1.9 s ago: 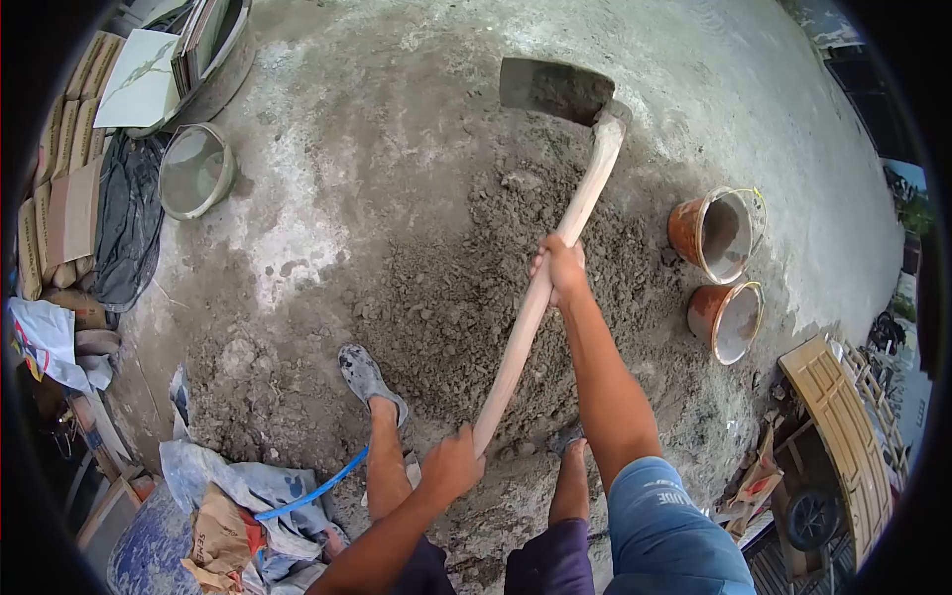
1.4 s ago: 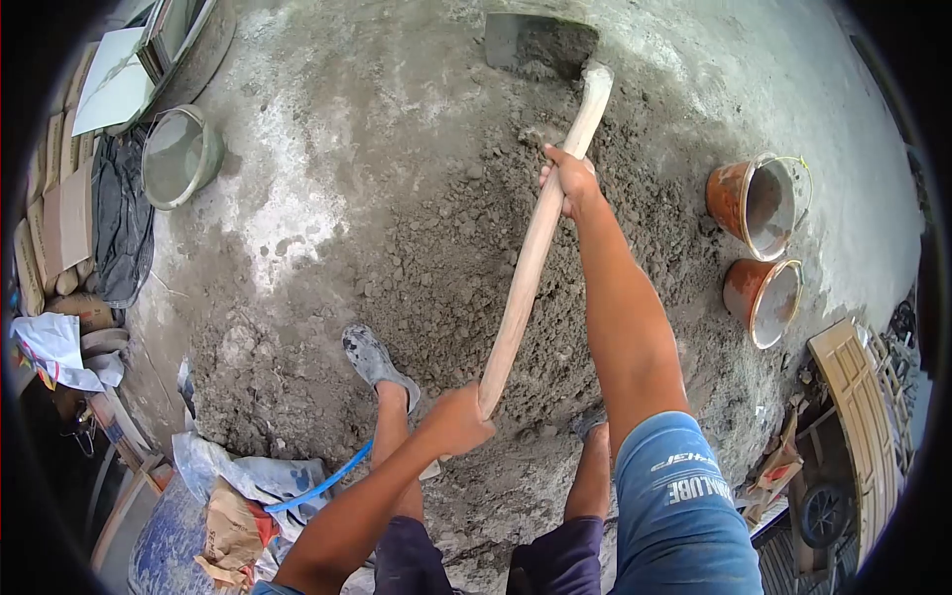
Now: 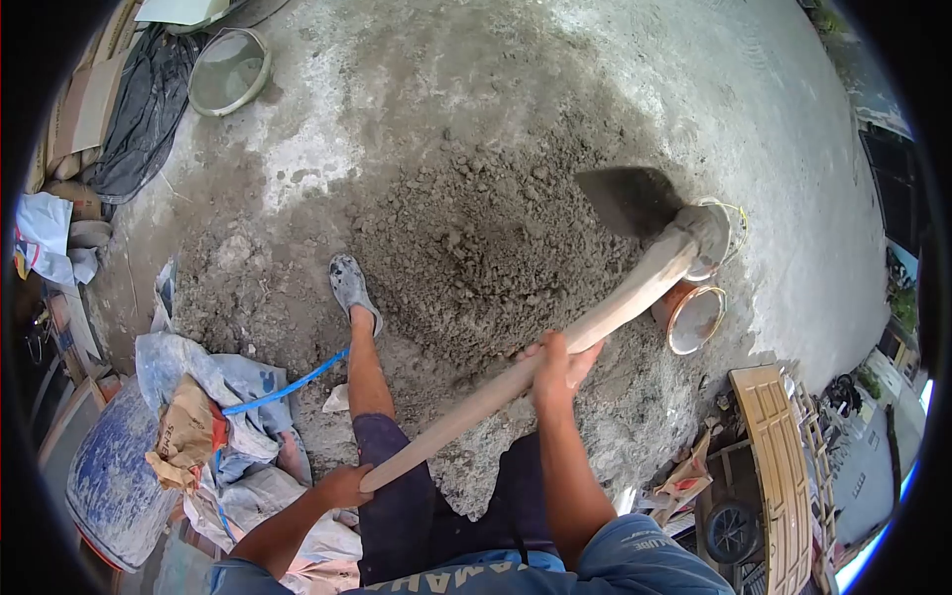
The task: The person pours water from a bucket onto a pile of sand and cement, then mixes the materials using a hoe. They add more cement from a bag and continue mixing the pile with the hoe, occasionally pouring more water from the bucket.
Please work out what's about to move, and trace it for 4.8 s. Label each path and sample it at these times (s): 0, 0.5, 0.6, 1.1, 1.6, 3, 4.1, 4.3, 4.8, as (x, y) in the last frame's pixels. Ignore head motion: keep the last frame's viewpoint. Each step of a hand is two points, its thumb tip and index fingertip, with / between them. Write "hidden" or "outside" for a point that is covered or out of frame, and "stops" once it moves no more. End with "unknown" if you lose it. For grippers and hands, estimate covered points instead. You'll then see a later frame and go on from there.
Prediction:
hoe with wooden handle: (583, 333) (513, 346) (500, 364) (606, 219) (605, 300) (494, 364) (547, 265) (485, 314) (626, 278)
left hand: (380, 495)/(383, 475) (458, 551)/(432, 525) (391, 563)/(375, 535) (499, 420)/(491, 396) (477, 479)/(466, 459) (387, 561)/(371, 530) (437, 466)/(422, 448) (455, 504)/(436, 487) (533, 454)/(517, 429)
right hand: (561, 324)/(593, 312) (518, 296)/(517, 302) (507, 319)/(513, 319) (617, 164)/(621, 168) (622, 250)/(632, 248) (504, 318)/(507, 320) (555, 213)/(566, 212) (489, 267)/(500, 266) (625, 240)/(624, 245)

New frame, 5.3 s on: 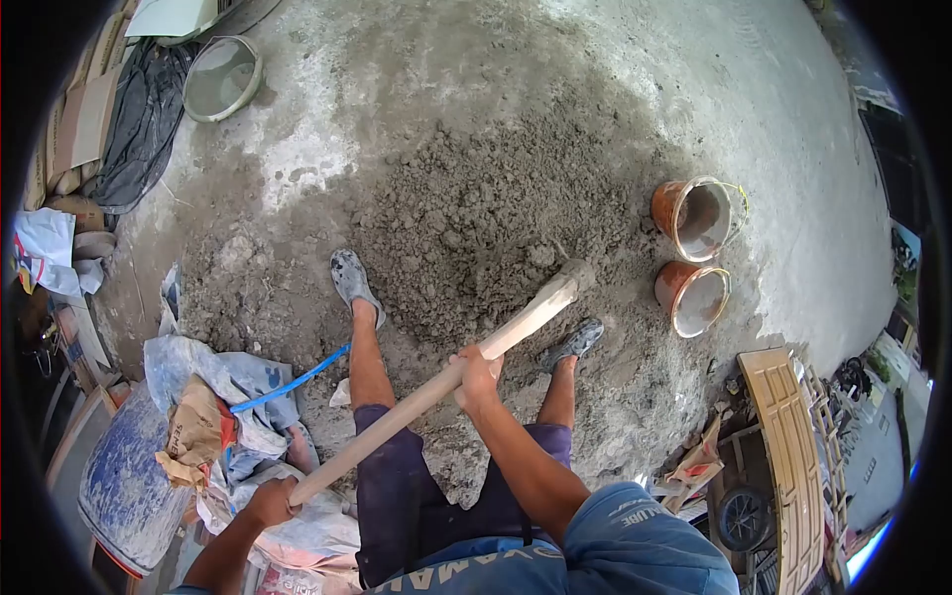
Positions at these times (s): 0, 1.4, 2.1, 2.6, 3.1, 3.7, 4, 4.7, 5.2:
hoe with wooden handle: (445, 382) (620, 176) (490, 317) (475, 366) (496, 262) (513, 373) (595, 278) (493, 383) (465, 364)
left hand: (307, 504)/(299, 487) (571, 282)/(565, 263) (469, 512)/(446, 489) (306, 468)/(303, 455) (503, 467)/(488, 445) (375, 469)/(377, 450) (515, 468)/(505, 448) (347, 454)/(349, 439) (461, 548)/(444, 528)
right hand: (473, 344)/(490, 341) (628, 130)/(645, 132) (489, 272)/(490, 275) (425, 367)/(452, 354) (503, 203)/(505, 207) (531, 334)/(554, 326) (603, 228)/(607, 234) (493, 360)/(519, 347) (472, 307)/(475, 313)

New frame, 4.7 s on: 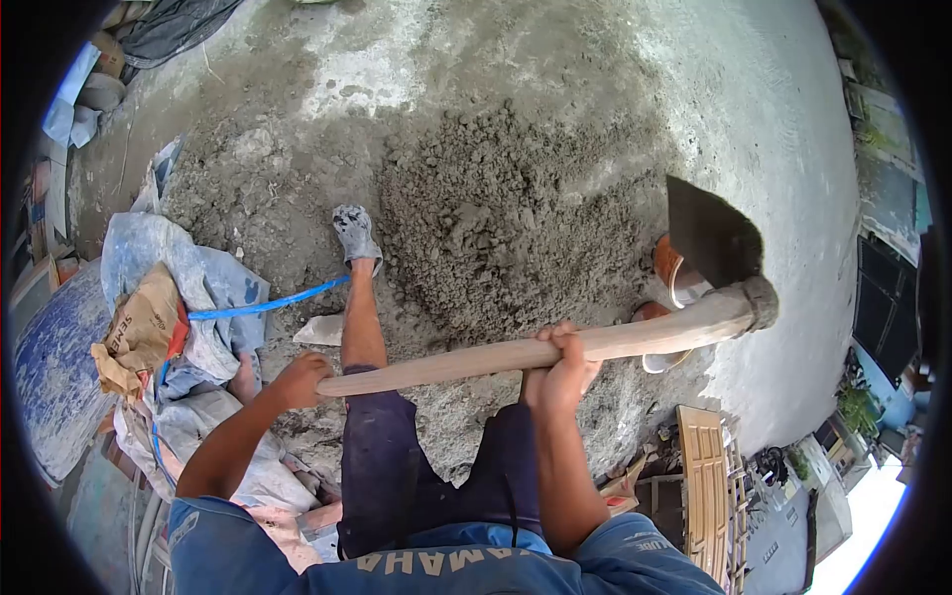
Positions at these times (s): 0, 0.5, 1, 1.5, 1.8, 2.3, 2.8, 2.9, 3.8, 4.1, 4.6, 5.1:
hoe with wooden handle: (533, 353) (496, 329) (562, 253) (498, 344) (624, 204) (572, 330) (522, 353) (505, 370) (548, 301) (492, 353) (602, 236) (628, 193)
left hand: (326, 397)/(332, 380) (460, 520)/(438, 496) (389, 369)/(396, 353) (446, 537)/(440, 517) (517, 408)/(514, 388) (438, 487)/(435, 462) (458, 512)/(432, 488) (388, 525)/(373, 498) (513, 476)/(492, 454) (379, 542)/(362, 512) (435, 340)/(441, 318) (565, 306)/(556, 287)
right hand: (564, 327)/(585, 321) (501, 278)/(501, 285) (593, 203)/(603, 203) (505, 286)/(511, 288) (631, 147)/(632, 153) (597, 286)/(600, 289) (527, 311)/(526, 316) (519, 327)/(519, 330) (555, 251)/(554, 255) (502, 302)/(503, 305) (631, 203)/(645, 206) (640, 152)/(643, 159)

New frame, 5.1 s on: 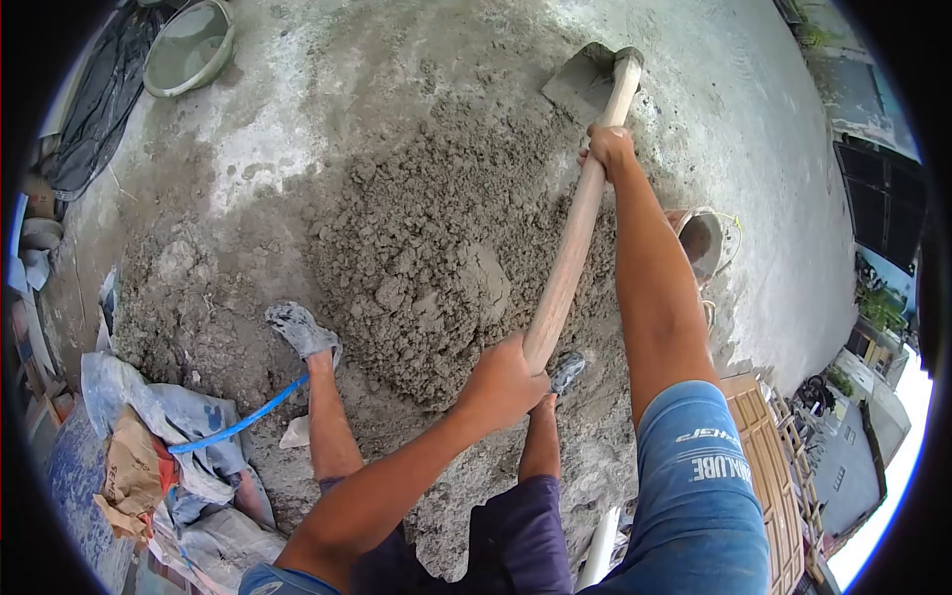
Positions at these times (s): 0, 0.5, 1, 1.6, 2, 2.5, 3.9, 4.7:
hoe with wooden handle: (588, 193) (471, 377) (443, 441) (654, 277) (447, 471) (537, 335) (552, 402) (712, 346)
left hand: (540, 379)/(524, 352) (303, 321)/(282, 304) (287, 500)/(275, 483) (523, 522)/(511, 490) outside (364, 479)/(366, 455) (539, 594)/(515, 578) (482, 481)/(485, 451)
right hand: (589, 133)/(595, 140) (461, 336)/(472, 330) (392, 477)/(423, 459) (652, 189)/(655, 194) (455, 388)/(458, 393) (568, 272)/(598, 260) (558, 333)/(558, 340) (762, 276)/(766, 276)

